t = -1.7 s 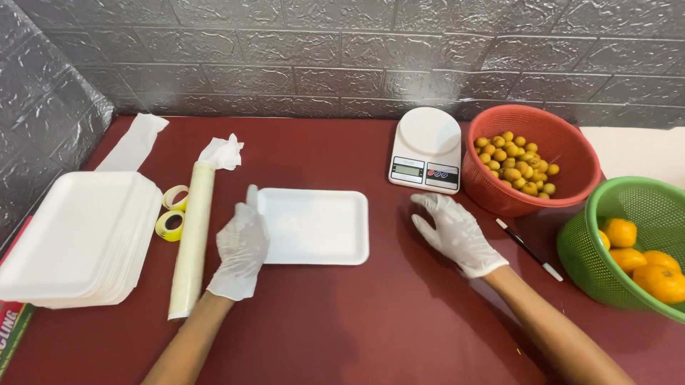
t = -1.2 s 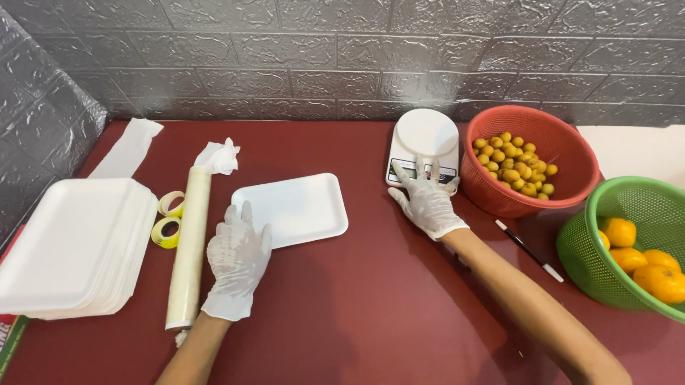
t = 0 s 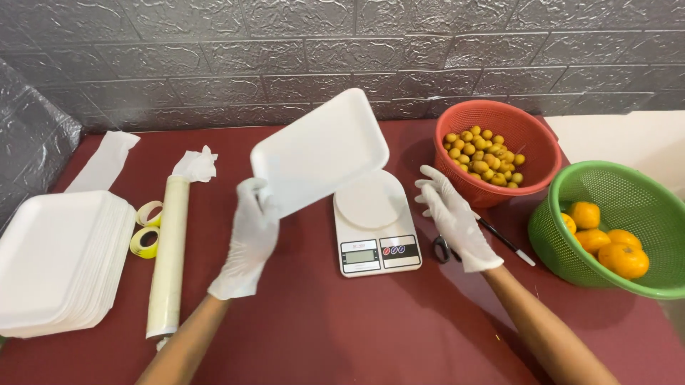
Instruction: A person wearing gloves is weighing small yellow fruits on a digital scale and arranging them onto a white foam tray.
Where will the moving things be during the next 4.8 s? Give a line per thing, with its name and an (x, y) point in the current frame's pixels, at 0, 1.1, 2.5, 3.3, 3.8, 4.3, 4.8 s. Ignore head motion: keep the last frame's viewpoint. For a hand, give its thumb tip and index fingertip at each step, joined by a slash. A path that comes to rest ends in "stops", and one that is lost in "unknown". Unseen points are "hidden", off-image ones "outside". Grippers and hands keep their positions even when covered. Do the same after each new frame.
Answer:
white foam tray: (320, 153) (350, 181) stops
left hand: (271, 199)/(262, 184) (317, 236)/(296, 210) (314, 246)/(300, 214) (319, 254)/(300, 219) stops
right hand: (425, 189)/(422, 168) (401, 206)/(427, 181) (376, 244)/(415, 176) (397, 194)/(413, 167) (403, 187)/(415, 165) (407, 186)/(424, 170) (398, 221)/(417, 195)

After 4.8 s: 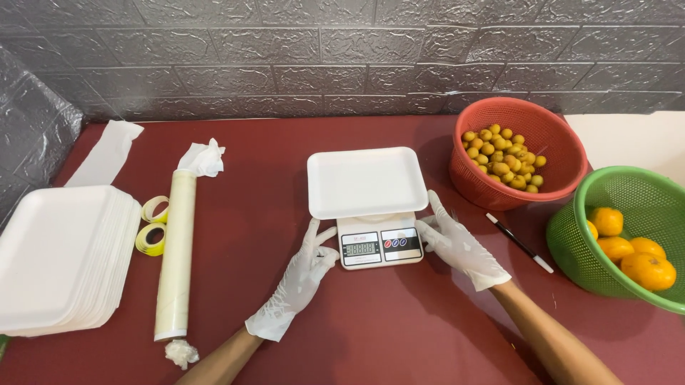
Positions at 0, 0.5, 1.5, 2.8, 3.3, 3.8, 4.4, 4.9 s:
right hand: (415, 224)/(434, 196) (412, 238)/(417, 225) (413, 242)/(405, 241) (428, 245)/(409, 233) (427, 243)/(408, 234) (422, 240)/(406, 232) (414, 240)/(402, 231) (410, 241)/(401, 216)

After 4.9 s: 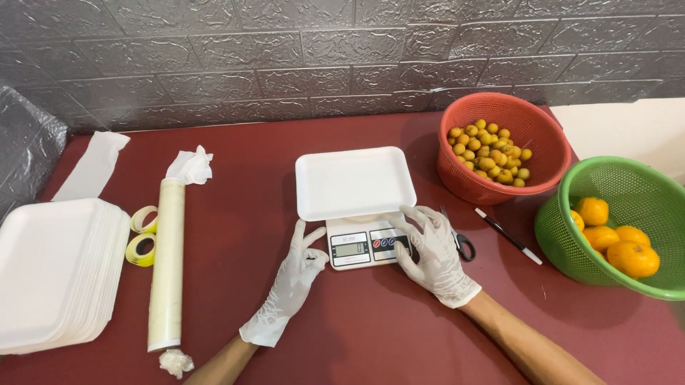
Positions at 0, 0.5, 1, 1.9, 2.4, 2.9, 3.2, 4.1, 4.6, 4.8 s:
small yellow fruit: hidden hidden hidden hidden hidden hidden (459, 128) (332, 173) stops
right hand: (400, 240)/(390, 216) (375, 212)/(354, 186) (376, 195)/(362, 159) (488, 154)/(484, 142) (482, 166)/(484, 151) (483, 159)/(493, 156) (459, 140)/(459, 140) (333, 176)/(343, 162) (453, 118)/(449, 116) (473, 151)/(475, 146)

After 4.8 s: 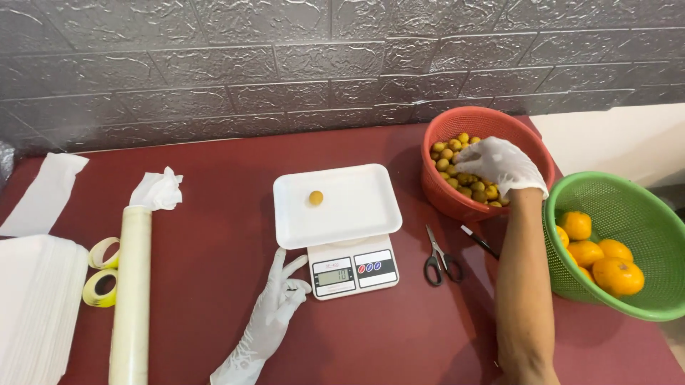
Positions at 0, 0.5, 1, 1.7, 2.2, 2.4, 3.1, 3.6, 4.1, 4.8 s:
small yellow fruit: hidden hidden (371, 165) (331, 199) stops
small yellow fruit: hidden hidden hidden hidden hidden (475, 142) (347, 198) stops
small yellow fruit: hidden hidden hidden hidden hidden hidden hidden hidden (414, 155) (370, 207)
right hand: (458, 169)/(459, 163) (450, 171)/(450, 162) (372, 173)/(369, 164) (440, 147)/(435, 139) (487, 169)/(488, 157) (480, 148)/(478, 143) (375, 176)/(372, 172) (484, 167)/(486, 151) (414, 160)/(416, 150) (460, 146)/(454, 139)

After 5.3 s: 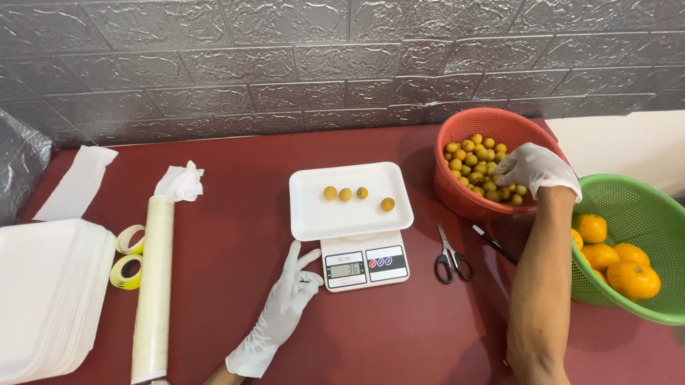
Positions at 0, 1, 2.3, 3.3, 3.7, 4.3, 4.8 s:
small yellow fruit: hidden hidden (376, 191) (358, 202) stops
small yellow fruit: hidden hidden hidden hidden (428, 155) (371, 198) (371, 198)
right hand: (501, 184)/(500, 174) (419, 146)/(414, 141) (381, 201)/(374, 192) (477, 185)/(474, 170) (429, 165)/(430, 154) (379, 197)/(375, 186) (498, 184)/(502, 170)

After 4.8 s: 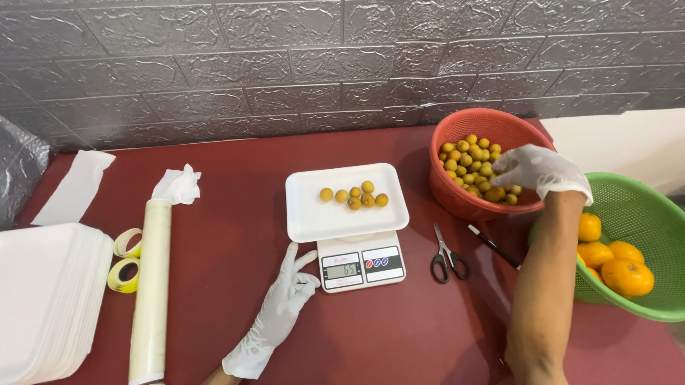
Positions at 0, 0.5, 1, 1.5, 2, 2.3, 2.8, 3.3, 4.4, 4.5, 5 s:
small yellow fruit: hidden hidden (426, 158) (342, 208) stops
small yellow fruit: hidden hidden hidden hidden hidden hidden (417, 146) (331, 204) (329, 212) stops
right hand: (493, 185)/(497, 170) (483, 194)/(472, 186) (424, 165)/(424, 158) (346, 215)/(337, 210) (475, 150)/(469, 142) (478, 170)/(477, 160) (417, 155)/(418, 146) (334, 212)/(332, 208) (478, 194)/(466, 183) (485, 194)/(468, 183) (458, 154)/(460, 143)

